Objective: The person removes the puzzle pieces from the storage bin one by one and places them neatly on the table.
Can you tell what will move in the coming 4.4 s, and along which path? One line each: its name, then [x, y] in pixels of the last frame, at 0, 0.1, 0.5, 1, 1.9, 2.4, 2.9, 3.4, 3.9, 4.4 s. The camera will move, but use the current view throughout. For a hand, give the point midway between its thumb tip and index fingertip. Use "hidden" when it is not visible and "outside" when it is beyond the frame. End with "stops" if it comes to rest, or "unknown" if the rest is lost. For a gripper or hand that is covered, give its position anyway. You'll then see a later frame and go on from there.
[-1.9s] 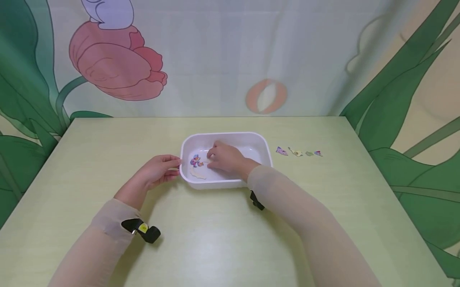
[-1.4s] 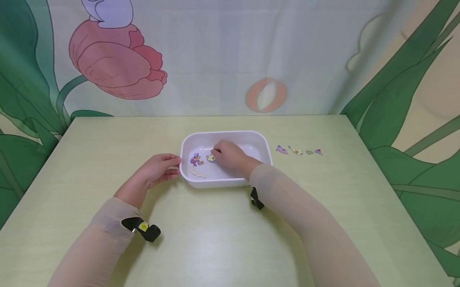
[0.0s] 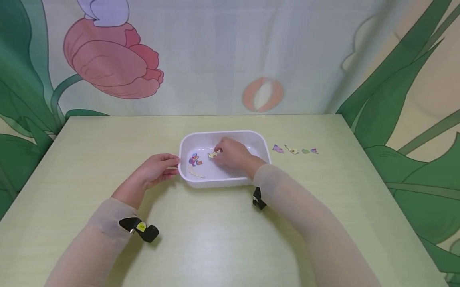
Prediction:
pale yellow puzzle piece: [213, 155] [214, 155] [229, 152] [244, 152] [271, 151] [281, 150] [298, 150] [316, 151] [328, 153] [327, 151]
right hand: [216, 156] [218, 155] [231, 153] [245, 153] [265, 152] [274, 151] [291, 150] [307, 152] [319, 153] [319, 151]

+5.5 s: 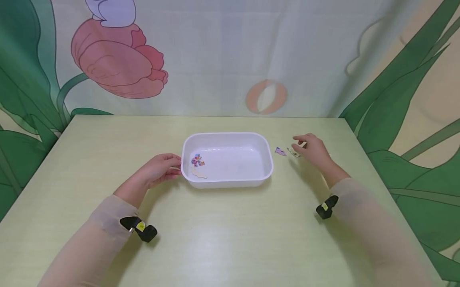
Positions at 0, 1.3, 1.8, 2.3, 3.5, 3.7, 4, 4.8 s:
long curved puzzle piece: [199, 175] [199, 175] [199, 175] [197, 173] [209, 146] [222, 142] [238, 142] [259, 146]
right hand: [288, 142] [210, 161] [207, 175] [207, 173] [219, 152] [230, 149] [246, 150] [265, 150]

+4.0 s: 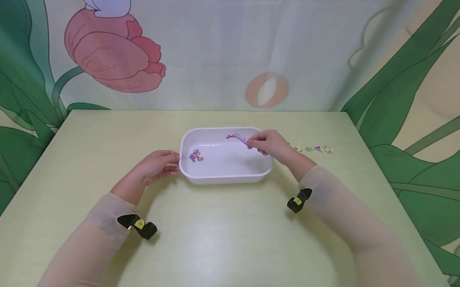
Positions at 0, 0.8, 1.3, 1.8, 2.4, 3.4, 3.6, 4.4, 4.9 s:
long curved puzzle piece: [238, 137] [260, 140] [277, 142] [286, 149] [283, 156] stops
right hand: [246, 145] [266, 145] [280, 147] [288, 154] [287, 156] [216, 145] [206, 145] [205, 162] [207, 164]

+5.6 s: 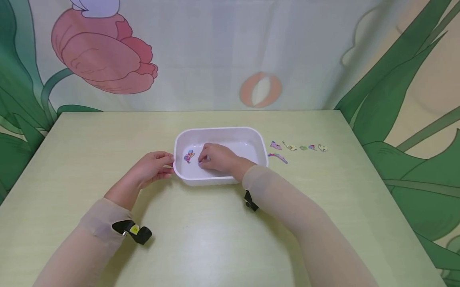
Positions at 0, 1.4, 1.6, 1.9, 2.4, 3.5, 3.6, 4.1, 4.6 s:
small pink-orange puzzle piece: [200, 164] [249, 150] [255, 149] [267, 148] [286, 148] [292, 157] stops
right hand: [202, 163] [248, 152] [253, 150] [264, 149] [281, 149] [287, 153] [286, 150] [268, 142] [239, 139]

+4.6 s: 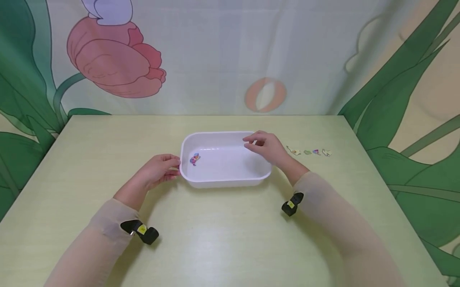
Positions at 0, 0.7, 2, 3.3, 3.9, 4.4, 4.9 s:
small blue-purple puzzle piece: [192, 160] [192, 160] [194, 160] [200, 172] [202, 163] [227, 162] [252, 157]
right hand: [244, 143] [209, 146] [198, 165] [204, 171] [207, 162] [229, 161] [252, 158]

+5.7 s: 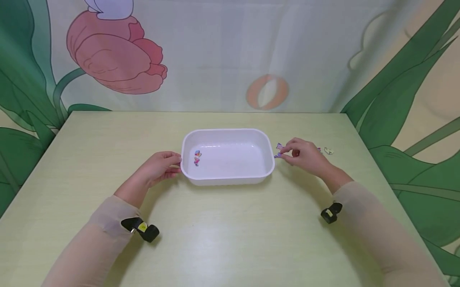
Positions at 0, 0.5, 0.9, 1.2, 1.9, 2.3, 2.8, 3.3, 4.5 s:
small blue-purple puzzle piece: [279, 155] [295, 156] [305, 158] [309, 161] stops
right hand: [276, 155] [291, 157] [301, 157] [304, 159] [303, 158] [296, 146] [254, 135] [222, 137] [203, 159]

